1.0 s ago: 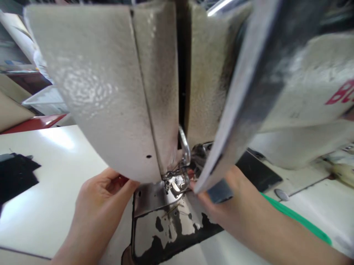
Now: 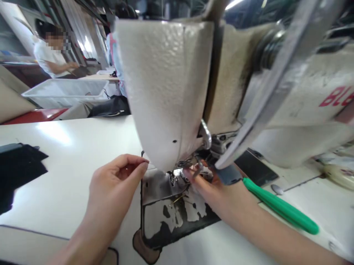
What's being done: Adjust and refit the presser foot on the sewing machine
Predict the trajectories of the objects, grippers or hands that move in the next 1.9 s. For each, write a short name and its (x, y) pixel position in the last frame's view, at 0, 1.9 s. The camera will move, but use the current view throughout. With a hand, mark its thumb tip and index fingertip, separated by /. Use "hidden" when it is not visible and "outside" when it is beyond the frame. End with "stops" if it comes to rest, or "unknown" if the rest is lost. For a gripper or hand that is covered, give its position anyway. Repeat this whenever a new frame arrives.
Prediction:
right hand: (192, 168)/(194, 180) (173, 169)/(180, 178)

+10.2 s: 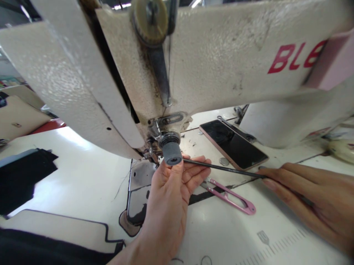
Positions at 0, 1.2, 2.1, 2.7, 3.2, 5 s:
left hand: (184, 157)/(192, 158) (180, 157)/(186, 158) stops

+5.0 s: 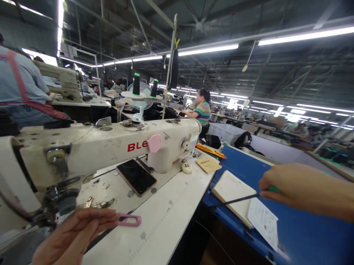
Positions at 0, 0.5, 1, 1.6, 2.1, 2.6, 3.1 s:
pink thread snips: (123, 219) (123, 219) (123, 219) (107, 229) (98, 231) (89, 232) (78, 234)

